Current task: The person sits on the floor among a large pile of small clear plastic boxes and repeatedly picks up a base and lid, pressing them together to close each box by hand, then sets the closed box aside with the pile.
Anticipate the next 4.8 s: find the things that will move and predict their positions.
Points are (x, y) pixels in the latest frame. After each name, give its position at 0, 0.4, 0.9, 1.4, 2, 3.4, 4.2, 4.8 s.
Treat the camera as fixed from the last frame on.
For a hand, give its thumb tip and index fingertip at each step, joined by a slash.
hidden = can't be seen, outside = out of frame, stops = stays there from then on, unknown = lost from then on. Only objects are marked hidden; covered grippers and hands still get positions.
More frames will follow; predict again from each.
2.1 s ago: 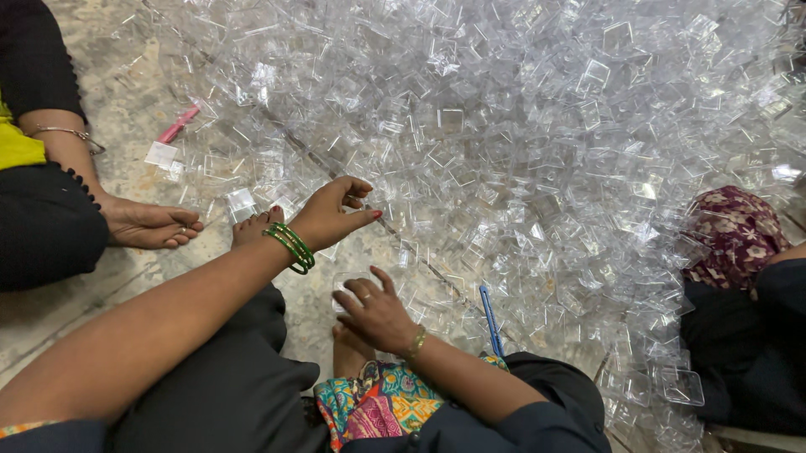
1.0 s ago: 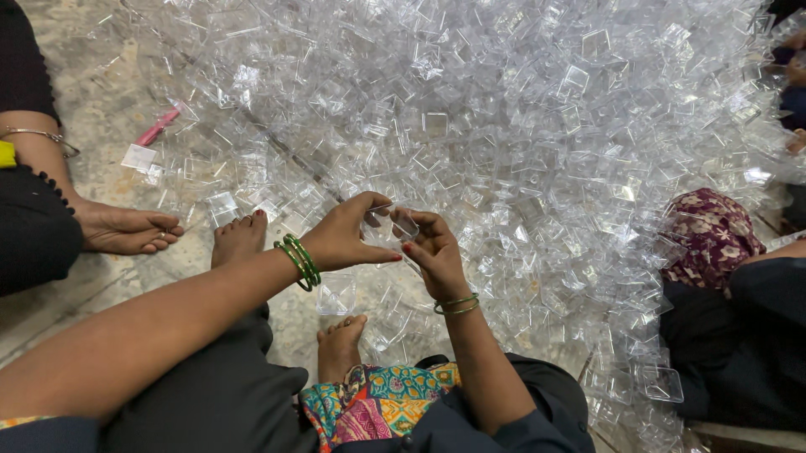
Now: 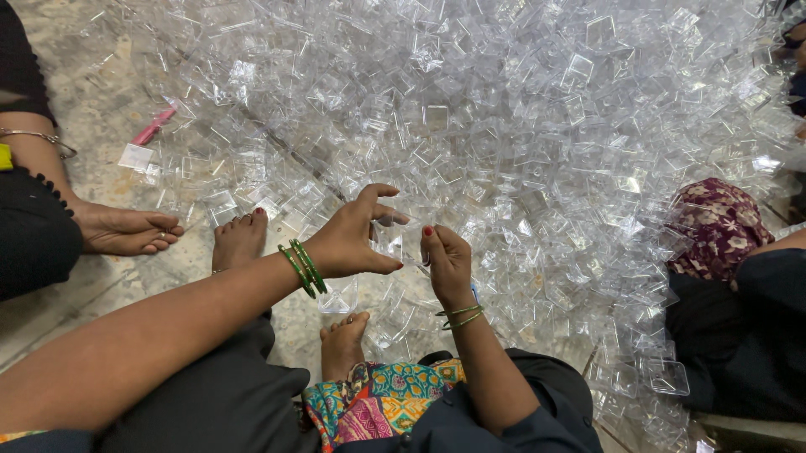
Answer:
small clear plastic box: (390, 238) (383, 233) (384, 234) (393, 249) (379, 224) (360, 216) (380, 231) (389, 229)
left hand: (396, 266)/(394, 192) (395, 259)/(381, 191) (392, 263)/(389, 188) (392, 283)/(396, 207) (384, 254)/(394, 211) (370, 244)/(371, 196) (386, 256)/(383, 203) (390, 256)/(383, 204)
right hand: (430, 229)/(428, 254) (449, 218)/(450, 233) (428, 235)/(429, 251) (411, 229)/(416, 234) (450, 221)/(458, 217) (447, 226)/(457, 237) (411, 230)/(393, 231) (413, 234)/(410, 240)

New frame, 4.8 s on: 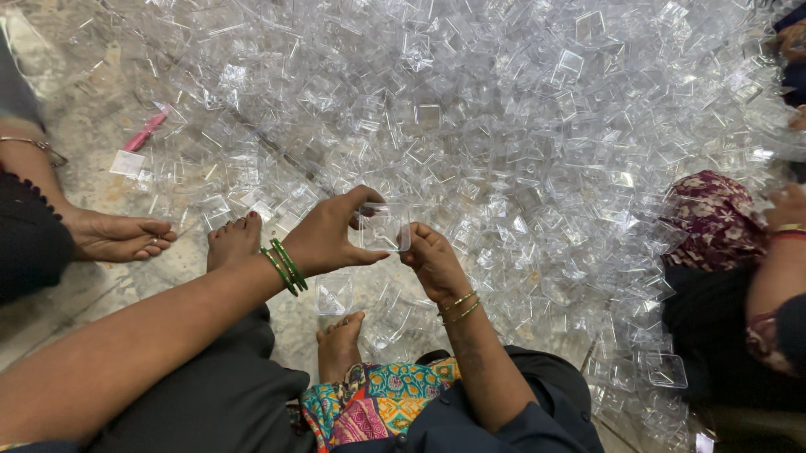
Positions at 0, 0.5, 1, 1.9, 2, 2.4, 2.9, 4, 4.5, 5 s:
small clear plastic box: (383, 229) (373, 249) (334, 290) (349, 298) stops
small clear plastic box: hidden hidden hidden hidden hidden (402, 226) (433, 252) (433, 264) (428, 266) (436, 263)
left hand: (385, 256)/(377, 204) (373, 280)/(363, 219) (372, 239)/(347, 182) (391, 246)/(375, 199) (389, 247)/(374, 200) (412, 256)/(396, 205) (432, 277)/(424, 241) (428, 299)/(433, 236) stops
right hand: (408, 234)/(405, 239) (386, 275)/(405, 205) (339, 315)/(336, 262) (405, 312)/(406, 286) (416, 301)/(414, 277) (439, 268)/(460, 223) (458, 260)/(452, 248) (444, 262)/(440, 255) (439, 261)/(436, 255) (437, 258)/(433, 253)

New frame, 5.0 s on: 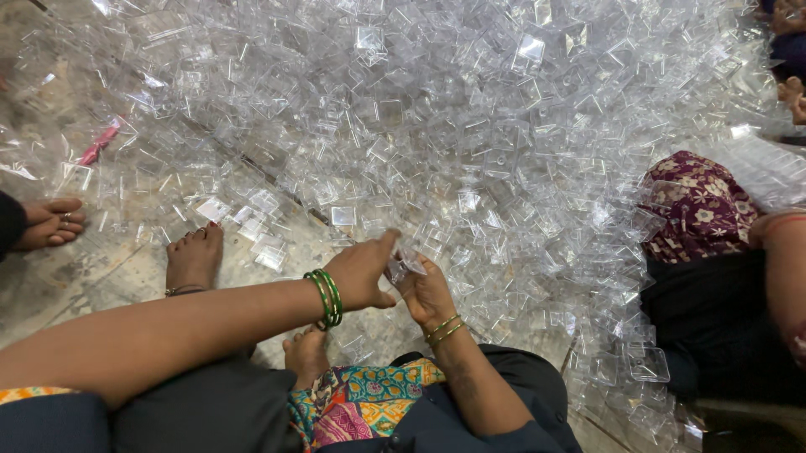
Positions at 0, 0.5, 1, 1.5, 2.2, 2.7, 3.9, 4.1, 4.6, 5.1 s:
small clear plastic box: (403, 263) (374, 264) (397, 271) hidden hidden (368, 273) (373, 266) (382, 267) (399, 268) (396, 264)
left hand: (389, 303)/(393, 237) (363, 277)/(369, 245) (382, 272)/(389, 254) (367, 277)/(377, 266) (360, 268)/(370, 248) (356, 274)/(364, 253) (363, 279)/(364, 247) (371, 281)/(376, 247) (397, 284)/(405, 248) (395, 283)/(395, 245)
right hand: (407, 257)/(402, 252) (394, 265)/(405, 252) (406, 257)/(406, 260) (394, 273)/(399, 275) (440, 234)/(434, 242) (382, 262)/(378, 259) (380, 268)/(373, 257) (389, 258)/(386, 248) (415, 249)/(407, 236) (404, 257)/(397, 237)

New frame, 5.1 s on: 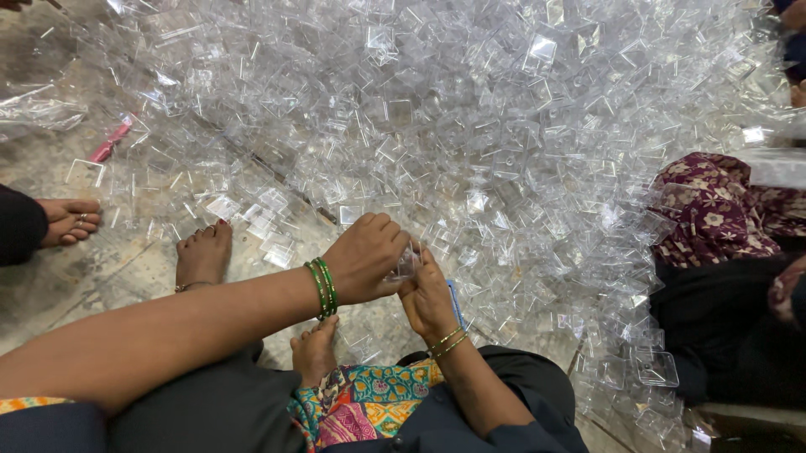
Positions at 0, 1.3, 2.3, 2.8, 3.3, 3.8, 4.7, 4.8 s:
small clear plastic box: (404, 264) (399, 270) (398, 269) (394, 277) (368, 261) (373, 281) (349, 269) (344, 268)
left hand: (404, 283)/(404, 245) (397, 288)/(402, 252) (390, 293)/(394, 249) (387, 293)/(381, 261) (377, 275)/(346, 242) (378, 308)/(375, 245) (356, 286)/(349, 250) (348, 284)/(346, 247)
right hand: (413, 257)/(405, 236) (414, 259)/(400, 243) (414, 257)/(398, 249) (403, 262)/(396, 278) (367, 296)/(390, 247) (354, 317)/(374, 259) (329, 301)/(353, 243) (324, 299)/(349, 243)

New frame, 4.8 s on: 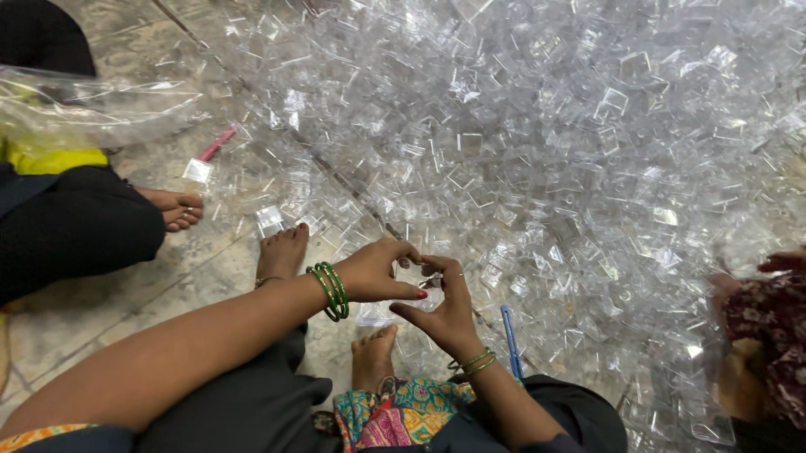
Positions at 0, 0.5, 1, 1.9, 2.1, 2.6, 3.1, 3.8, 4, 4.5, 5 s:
small clear plastic box: (416, 282) (396, 280) (390, 280) (392, 290) (392, 292) (396, 297) stops
left hand: (419, 298)/(416, 263) (389, 296)/(400, 256) (385, 297)/(390, 257) (389, 262)/(386, 262) (393, 266)/(389, 261) (395, 268)/(382, 263) (390, 266)/(380, 261) (389, 272)/(385, 270) (388, 271)/(384, 268) (390, 268)/(386, 264) (396, 268)/(383, 265)
right hand: (395, 309)/(424, 259) (371, 305)/(403, 253) (365, 305)/(394, 254) (372, 313)/(399, 256) (374, 314)/(399, 258) (374, 319)/(396, 263) (372, 319)/(393, 260) (376, 321)/(398, 270) (376, 321)/(398, 269) (376, 317)/(403, 259) (374, 320)/(397, 263)

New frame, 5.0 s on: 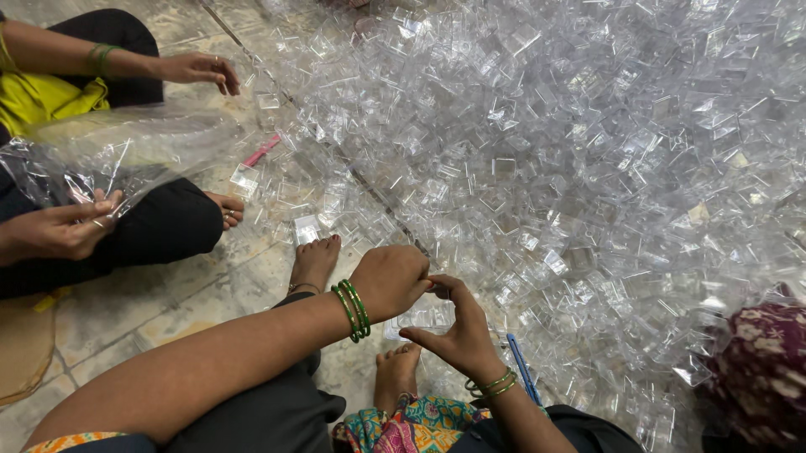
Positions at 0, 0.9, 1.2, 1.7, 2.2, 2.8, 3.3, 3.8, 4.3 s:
small clear plastic box: (429, 311) (435, 311) (435, 311) (436, 305) (439, 309) (439, 313) (437, 317) (434, 318) (453, 317)
left hand: (429, 285)/(416, 280) (432, 289)/(416, 282) (437, 288)/(418, 291) (443, 272)/(415, 289) (447, 278)/(416, 290) (446, 286)/(419, 293) (444, 288)/(420, 295) (434, 292)/(427, 291) (453, 286)/(439, 284)
right hand: (405, 334)/(431, 279) (411, 334)/(437, 282) (414, 332)/(444, 280) (419, 327)/(449, 277) (419, 328)/(448, 282) (420, 334)/(450, 292) (418, 335)/(448, 294) (415, 336)/(443, 290) (442, 338)/(474, 295)

